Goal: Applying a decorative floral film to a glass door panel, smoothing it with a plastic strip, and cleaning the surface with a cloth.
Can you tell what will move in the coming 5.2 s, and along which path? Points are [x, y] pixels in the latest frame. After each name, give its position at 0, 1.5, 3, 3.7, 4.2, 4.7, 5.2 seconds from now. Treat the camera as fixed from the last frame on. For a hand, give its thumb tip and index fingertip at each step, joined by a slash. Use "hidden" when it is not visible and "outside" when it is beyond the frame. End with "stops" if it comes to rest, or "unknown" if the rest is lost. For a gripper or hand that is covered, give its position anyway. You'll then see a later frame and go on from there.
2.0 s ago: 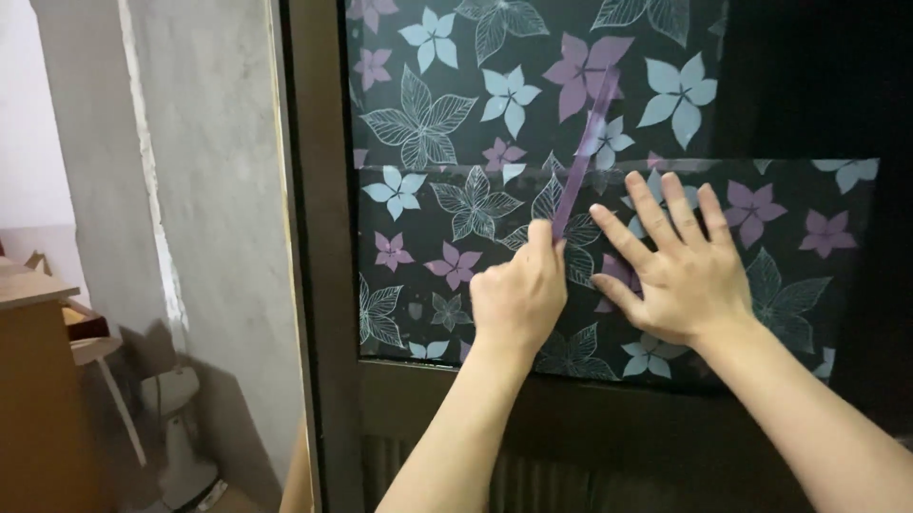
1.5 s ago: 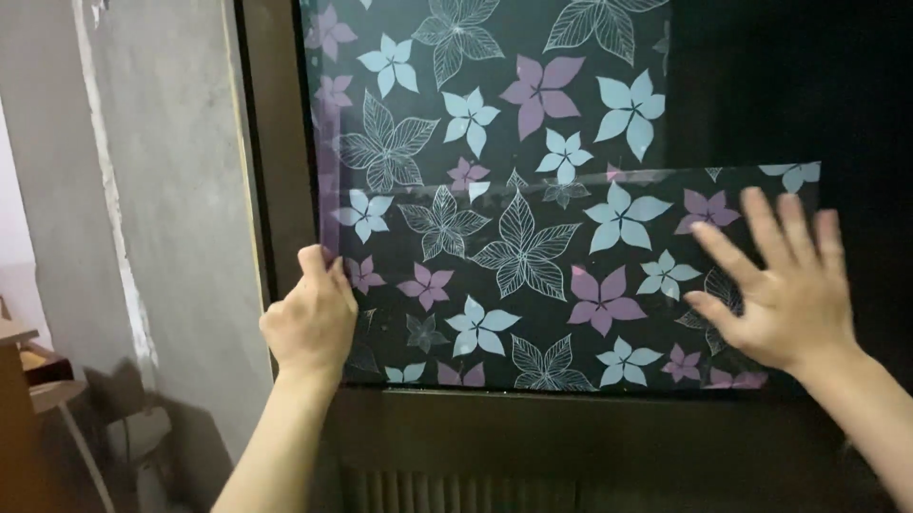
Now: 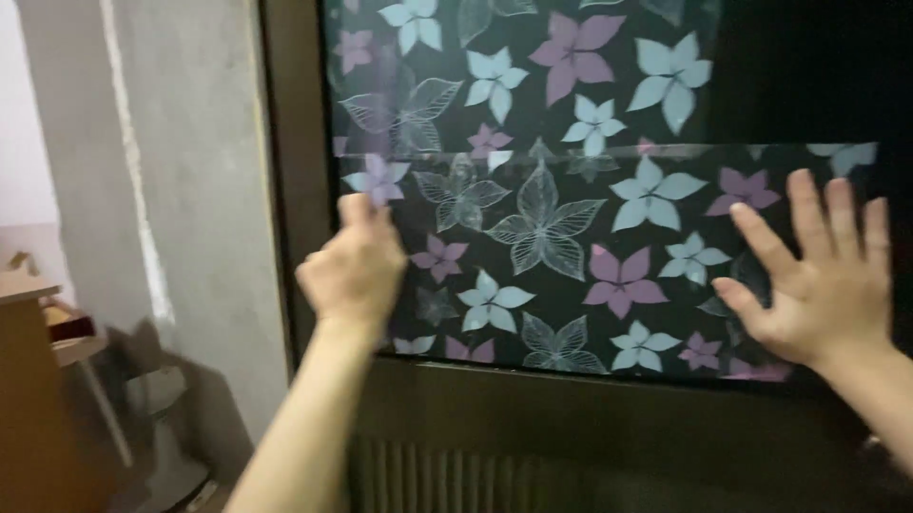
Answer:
translucent purple plastic ruler: [378, 192] [671, 379] [448, 222] [387, 133] outside [884, 221] [477, 61]
short floral film sheet: [588, 264] [588, 264] [567, 265] [613, 293] outside outside [629, 344]
left hand: [381, 211]/[361, 219] [681, 380]/[746, 364] [446, 231]/[422, 242] [445, 187]/[423, 159] unknown
right hand: [722, 291]/[739, 201] [868, 262]/[865, 196] [757, 343]/[833, 336] outside outside [833, 372]/[842, 269] outside

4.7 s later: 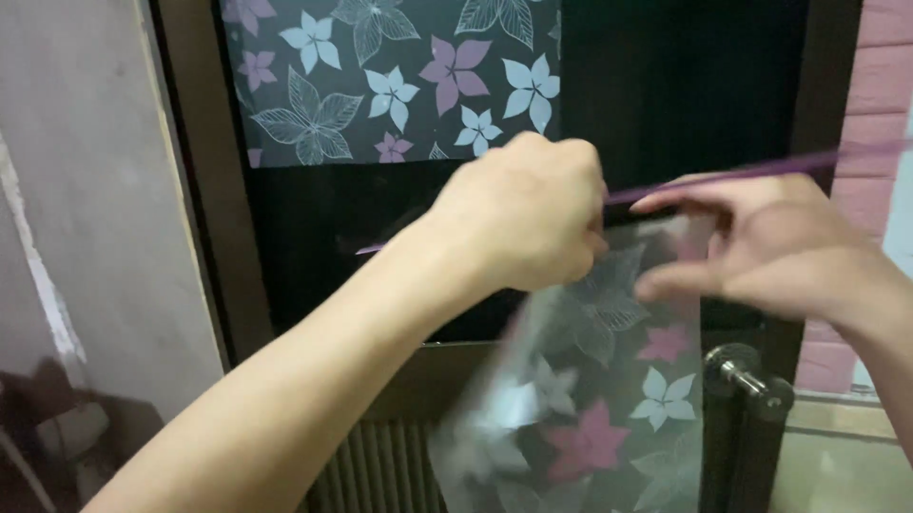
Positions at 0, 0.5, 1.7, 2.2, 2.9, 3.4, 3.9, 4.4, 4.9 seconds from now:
translucent purple plastic ruler: [635, 194] [360, 85] [255, 205] [252, 210] [235, 224] [239, 224] [221, 237] [428, 215] [501, 182]
short floral film sheet: [592, 420] [508, 302] [501, 246] [509, 250] [498, 248] stops
left hand: [582, 243]/[575, 220] [399, 106]/[393, 123] [276, 236]/[276, 250] [282, 236]/[285, 248] [279, 234]/[280, 251] [276, 234]/[278, 251] [269, 240]/[253, 268] [423, 229]/[422, 243] [505, 185]/[487, 196]
right hand: [637, 301]/[642, 228] [683, 433]/[691, 426] [676, 177]/[702, 146] [689, 152]/[708, 134] [668, 170]/[690, 152] [670, 167]/[697, 147] [662, 192]/[705, 145] [671, 193]/[693, 164] [673, 193]/[705, 167]

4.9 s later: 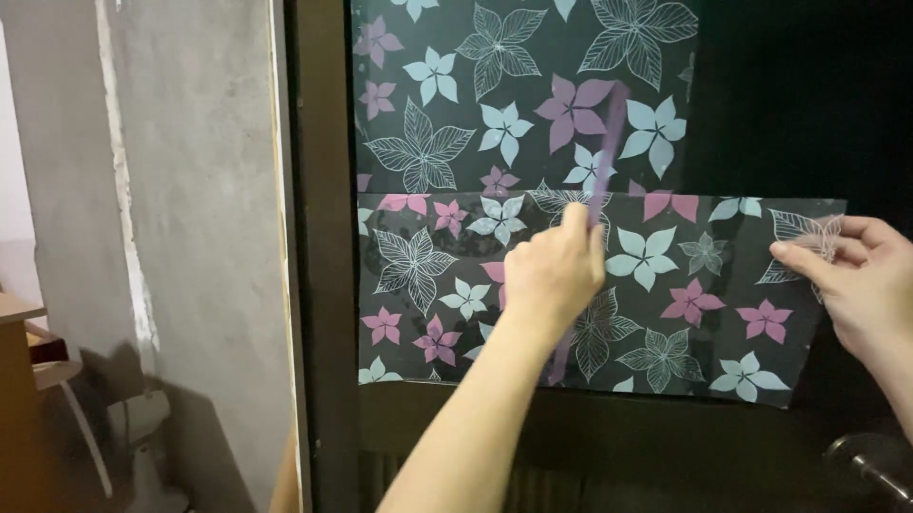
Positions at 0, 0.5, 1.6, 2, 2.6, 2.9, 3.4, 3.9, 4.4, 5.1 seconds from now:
translucent purple plastic ruler: [591, 225] [423, 243] [446, 235] [358, 216] [393, 236] [356, 233] [397, 234] stops
left hand: [595, 229]/[574, 237] [430, 235]/[408, 253] [450, 229]/[428, 243] [361, 212]/[343, 232] [394, 235]/[377, 253] [357, 234]/[341, 250] [401, 235]/[382, 253] stops
right hand: [779, 251]/[818, 226] [769, 348]/[788, 346] [778, 299]/[790, 332] unknown

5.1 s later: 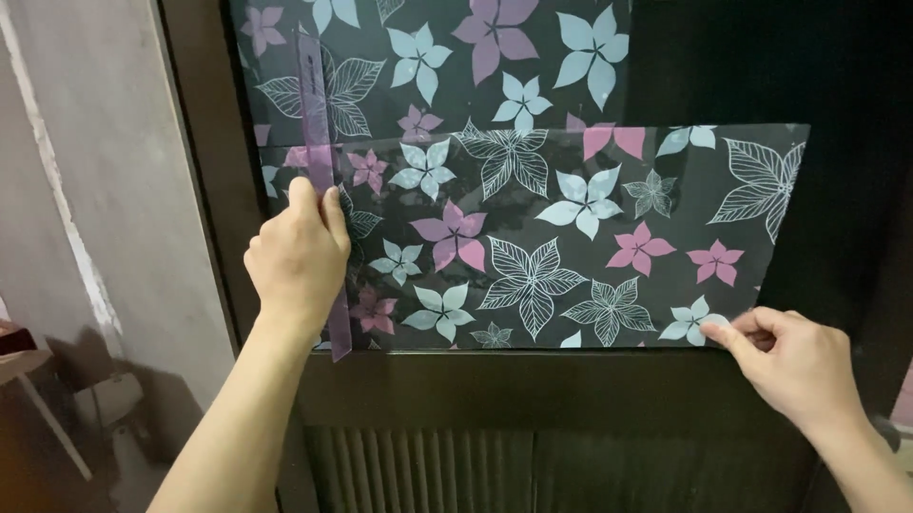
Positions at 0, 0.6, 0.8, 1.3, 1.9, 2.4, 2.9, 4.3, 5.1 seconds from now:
translucent purple plastic ruler: [324, 197] [569, 179] [685, 175] [663, 185] [663, 197] [793, 164] [765, 133] [789, 56] [611, 79]
left hand: [330, 195]/[309, 221] [555, 208]/[548, 199] [668, 202]/[663, 195] [666, 212]/[630, 215] [413, 295]/[396, 271] [410, 295]/[398, 273] [406, 296]/[397, 273] [410, 292]/[402, 274] [406, 302]/[406, 259]
right hand: [706, 331]/[731, 351] [728, 334]/[788, 336] [696, 350]/[727, 338] [615, 282]/[633, 303] [641, 260]/[641, 267] [730, 236]/[737, 246] [741, 191]/[765, 212] [769, 86]/[777, 138] [616, 127]/[651, 144]

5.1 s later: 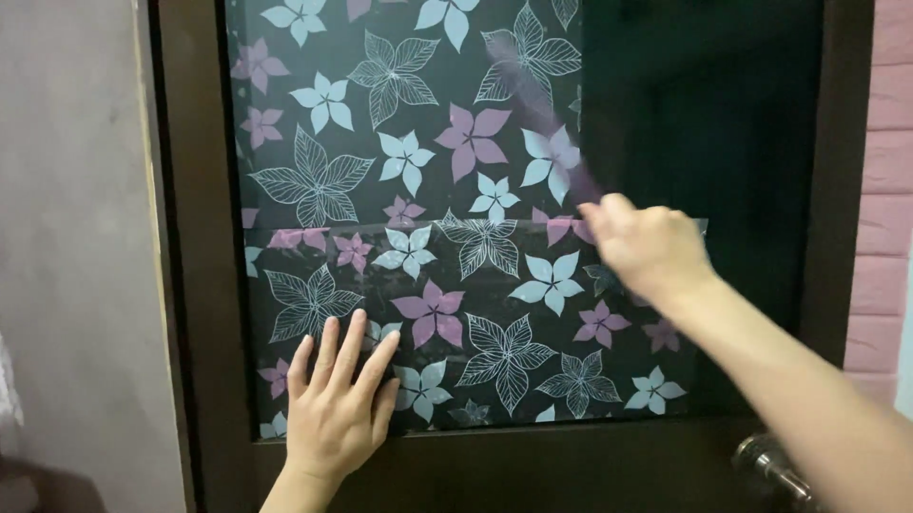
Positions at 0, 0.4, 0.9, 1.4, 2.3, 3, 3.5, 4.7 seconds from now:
translucent purple plastic ruler: [576, 174] [699, 139] [711, 138] [686, 125] [432, 189] [682, 155] [621, 162] [463, 350]
left hand: [393, 378]/[395, 334] [394, 374]/[394, 333] [397, 372]/[398, 333] [396, 377]/[396, 335] [395, 376]/[398, 336] [397, 374]/[399, 336] [475, 308]/[494, 256] [371, 348]/[373, 358]
right hand: [583, 213]/[613, 228] [692, 180]/[697, 223] [704, 178]/[706, 218] [687, 167]/[698, 203] [456, 227]/[489, 237] [674, 194]/[676, 233] [528, 225]/[516, 279] [560, 348]/[560, 347]

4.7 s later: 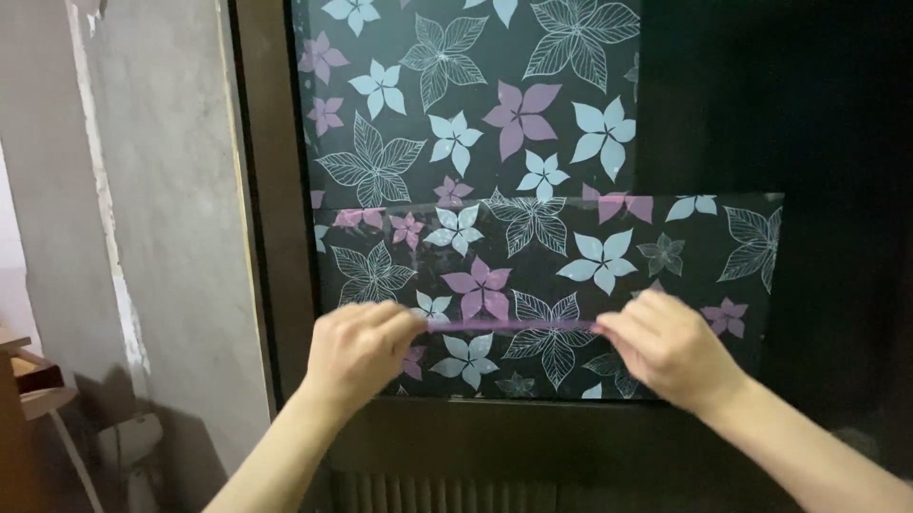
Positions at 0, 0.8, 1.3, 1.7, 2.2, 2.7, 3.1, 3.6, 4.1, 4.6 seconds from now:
translucent purple plastic ruler: [502, 326] [539, 311] [571, 374] [590, 313] [604, 333] [643, 316] [654, 366] [675, 316] [665, 363] [693, 409]
left hand: [417, 321]/[419, 330] [443, 312]/[437, 322] [479, 362]/[472, 378] [489, 315]/[474, 315] [492, 333]/[497, 334] [507, 325]/[510, 331] [532, 361]/[516, 367] [543, 321]/[526, 318] [538, 351]/[527, 358] [577, 395]/[563, 389]
right hand: [601, 329]/[601, 327] [642, 324]/[640, 311] [674, 390]/[681, 378] [704, 335]/[703, 321] [728, 353]/[720, 333] [707, 331]/[694, 307] [651, 373]/[656, 360] [663, 325]/[677, 314] [665, 357]/[683, 360] [695, 404]/[715, 401]

